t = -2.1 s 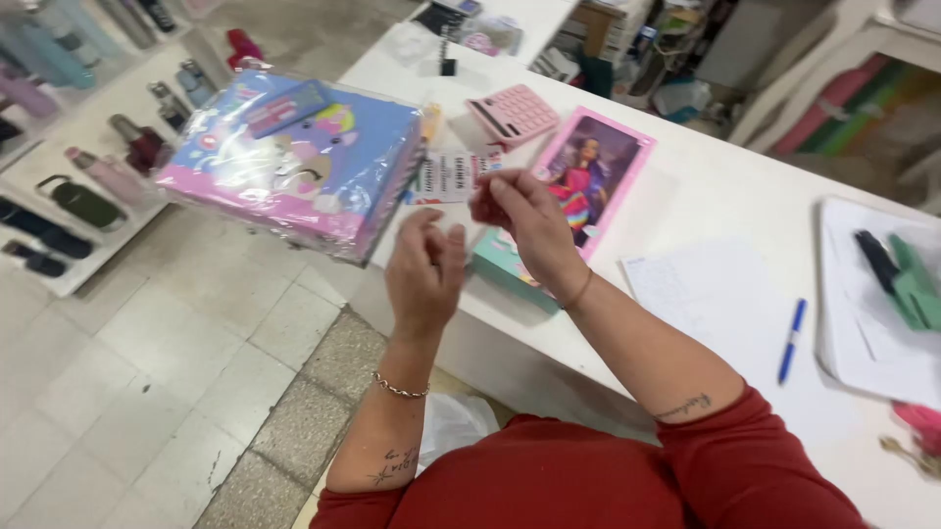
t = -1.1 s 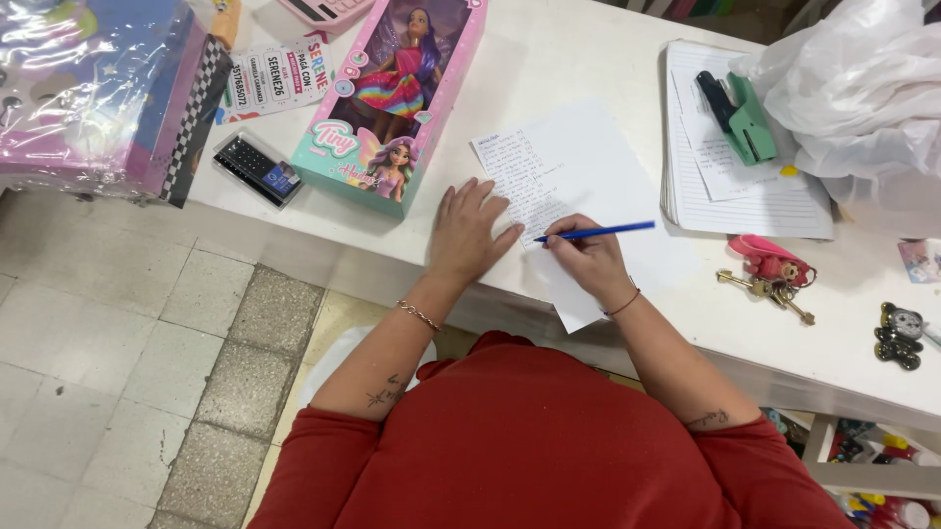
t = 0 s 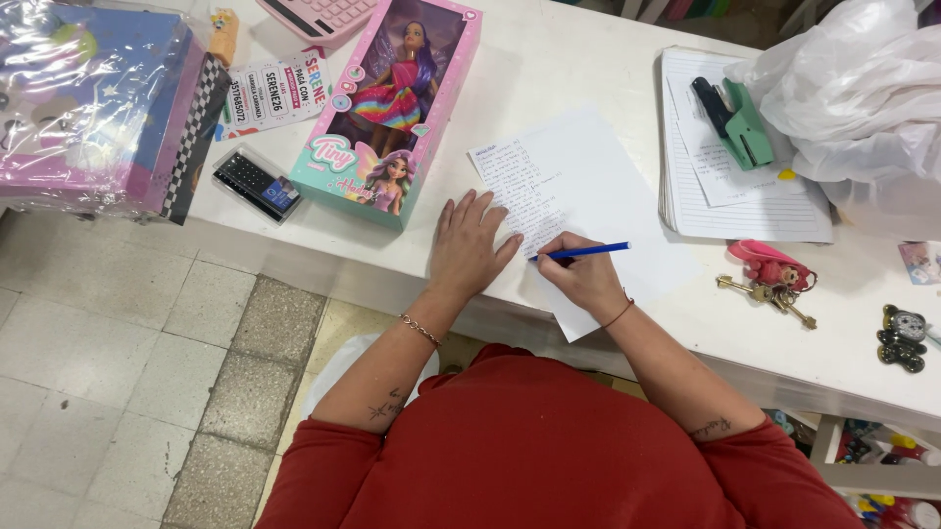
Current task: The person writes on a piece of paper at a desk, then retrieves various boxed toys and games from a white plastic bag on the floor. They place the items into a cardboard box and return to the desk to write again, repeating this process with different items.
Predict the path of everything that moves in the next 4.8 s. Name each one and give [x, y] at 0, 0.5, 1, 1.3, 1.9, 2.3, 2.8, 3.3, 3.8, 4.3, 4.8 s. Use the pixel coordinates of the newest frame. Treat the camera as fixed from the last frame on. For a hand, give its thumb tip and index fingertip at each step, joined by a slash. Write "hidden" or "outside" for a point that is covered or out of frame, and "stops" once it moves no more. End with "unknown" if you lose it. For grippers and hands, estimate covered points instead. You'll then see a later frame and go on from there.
blue pen: [581, 251] [582, 251] [582, 249] [603, 246] [593, 247] [600, 246] [599, 249] [602, 246] stops
right hand: [542, 260]/[544, 257] [543, 258]/[545, 256] [545, 256]/[547, 254] [556, 251]/[559, 249] [552, 254]/[554, 252] [557, 252]/[560, 251] [556, 253]/[560, 252] [558, 251]/[563, 250] [566, 248]/[568, 247] [567, 246]/[571, 248] [572, 243]/[575, 245]

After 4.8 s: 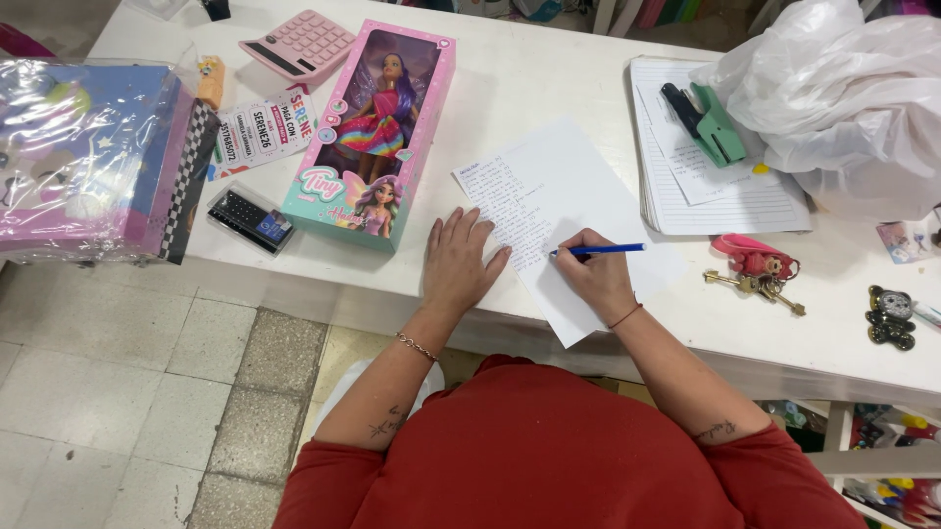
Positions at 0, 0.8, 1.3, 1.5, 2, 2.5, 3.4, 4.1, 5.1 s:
blue pen: [598, 250] [446, 226] [243, 149] [171, 116] [321, 207] [445, 216] hidden hidden hidden
pink boxed fairy doll: [372, 135] [387, 117] outside outside outside hidden hidden hidden hidden
large white plastic bag: [353, 385] [353, 385] [353, 385] [353, 385] [353, 385] [353, 385] [353, 385] [332, 412] [359, 420]
left hand: [506, 252]/[488, 226] [340, 188]/[322, 168] [176, 262]/[70, 246] [163, 236]/[49, 232] [282, 288]/[209, 272] [457, 369]/[439, 346] [412, 478]/[410, 474] [424, 433]/[415, 428] [456, 473]/[454, 473]
right hand: [564, 251]/[567, 252] [421, 214]/[433, 188] [193, 121]/[180, 96] [127, 103]/[116, 87] [313, 202]/[298, 173] [469, 240]/[441, 208] [426, 439]/[421, 437] [376, 372]/[369, 362] [412, 390]/[413, 398]

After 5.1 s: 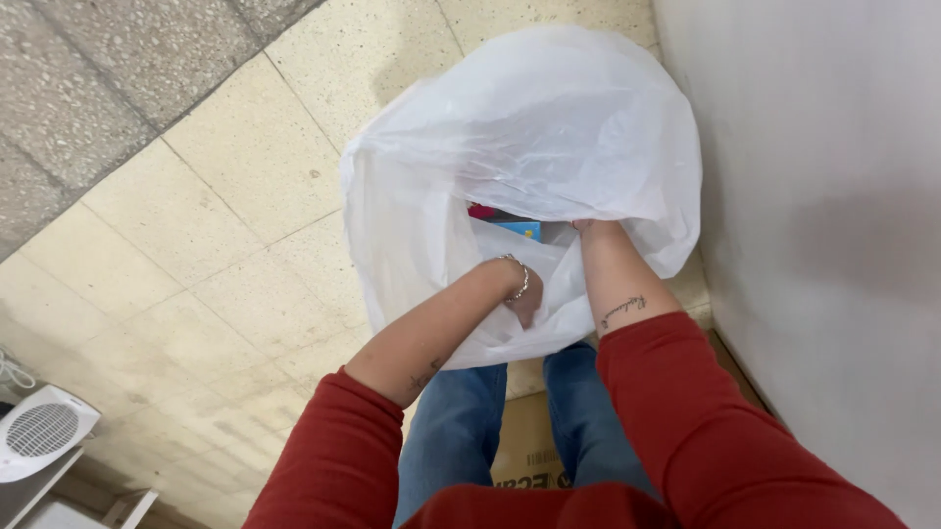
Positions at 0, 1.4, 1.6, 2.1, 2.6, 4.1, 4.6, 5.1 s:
large white plastic bag: [518, 191] [549, 230] [545, 212] [550, 193] stops
blue auto robot blocks box: hidden hidden hidden [585, 305] outside outside outside outside
left hand: [523, 330]/[515, 313] [508, 300]/[509, 265] [520, 255]/[500, 226] [512, 267]/[517, 243] outside/[529, 467] outside outside outside
right hand: [590, 151]/[570, 151] [688, 205]/[665, 181] [679, 207]/[657, 186] [648, 284]/[628, 276] outside/[682, 472] outside outside outside

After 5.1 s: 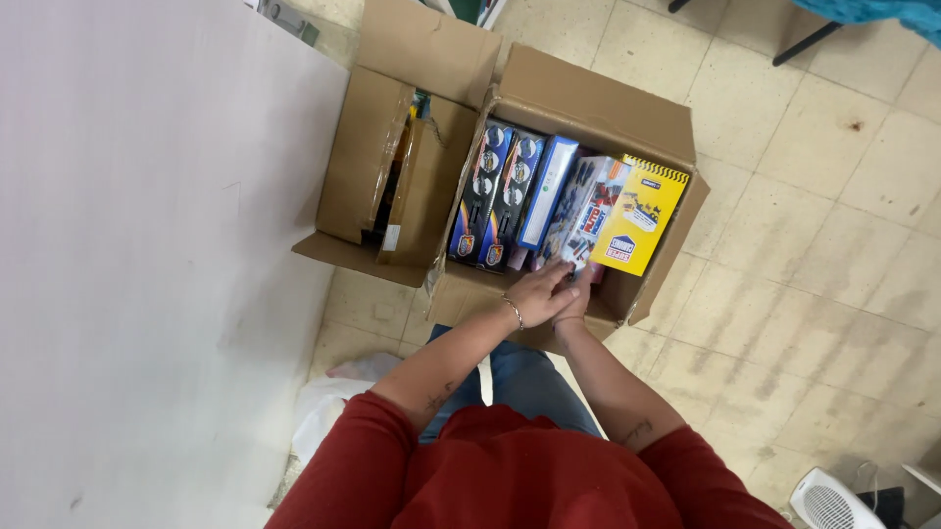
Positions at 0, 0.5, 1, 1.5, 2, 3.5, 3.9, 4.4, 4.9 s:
large white plastic bag: [335, 404] [335, 404] [335, 404] [335, 404] [335, 404] [365, 449] [338, 464] stops
blue auto robot blocks box: [585, 217] [584, 190] [571, 201] [571, 201] [571, 201] hidden hidden hidden hidden
tic-tac-toe game box: [386, 419] [386, 419] [386, 419] [386, 419] [386, 419] [374, 454] [351, 503] outside outside
left hand: [575, 293]/[567, 264] [528, 307]/[524, 295] [483, 345]/[480, 334] [423, 419]/[425, 407] [385, 504]/[387, 493] [392, 464]/[397, 455] [381, 506]/[385, 484] outside outside
right hand: [582, 260]/[572, 248] [553, 238]/[565, 233] [512, 295]/[514, 286] [425, 385]/[426, 383] [376, 487]/[378, 478] [358, 445]/[348, 440] [355, 509]/[342, 526] outside outside

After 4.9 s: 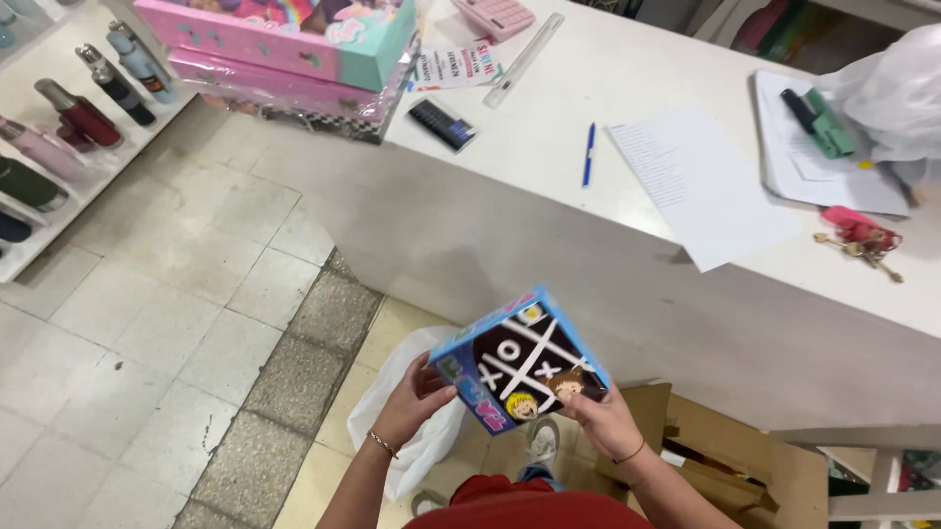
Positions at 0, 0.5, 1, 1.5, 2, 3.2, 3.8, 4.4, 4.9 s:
blue pen: [588, 154] [588, 154] [588, 154] [660, 145] [716, 195] [710, 206] stops
tic-tac-toe game box: [519, 361] [620, 226] [528, 144] [550, 103] [563, 107] stops
left hand: [454, 393]/[441, 352] [575, 277]/[543, 240] [495, 188]/[499, 187] [525, 138]/[490, 125] [611, 160]/[603, 141] [663, 221]/[653, 184] stops
right hand: [566, 395]/[566, 361] [670, 313]/[656, 292] [602, 167]/[610, 164] [672, 145]/[671, 140] [702, 184]/[690, 179] [673, 206]/[676, 206] stops

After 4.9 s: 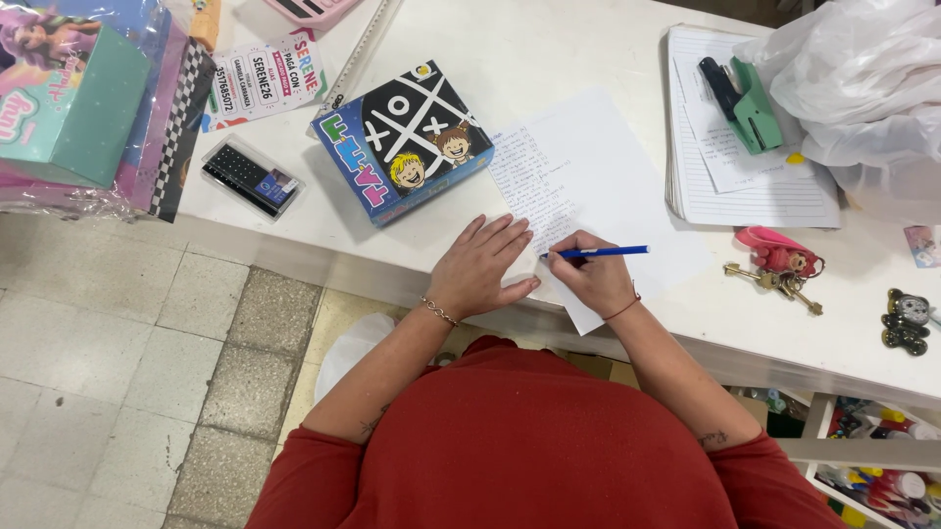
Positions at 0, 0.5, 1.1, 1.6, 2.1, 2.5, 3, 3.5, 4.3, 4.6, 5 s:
blue pen: [595, 251] [594, 253] [591, 255] [596, 255] [609, 244] [605, 247] [602, 249] [603, 247] [615, 244] stops
left hand: [535, 282]/[527, 231] [534, 282]/[526, 231] [527, 278]/[528, 249] stops
right hand: [552, 257]/[557, 256] [551, 258]/[557, 257] [550, 258]/[557, 256] [558, 241]/[561, 228] [564, 244]/[564, 235] [563, 252]/[565, 250] [558, 256]/[563, 255] [561, 252]/[566, 251] [574, 249]/[576, 247] stops

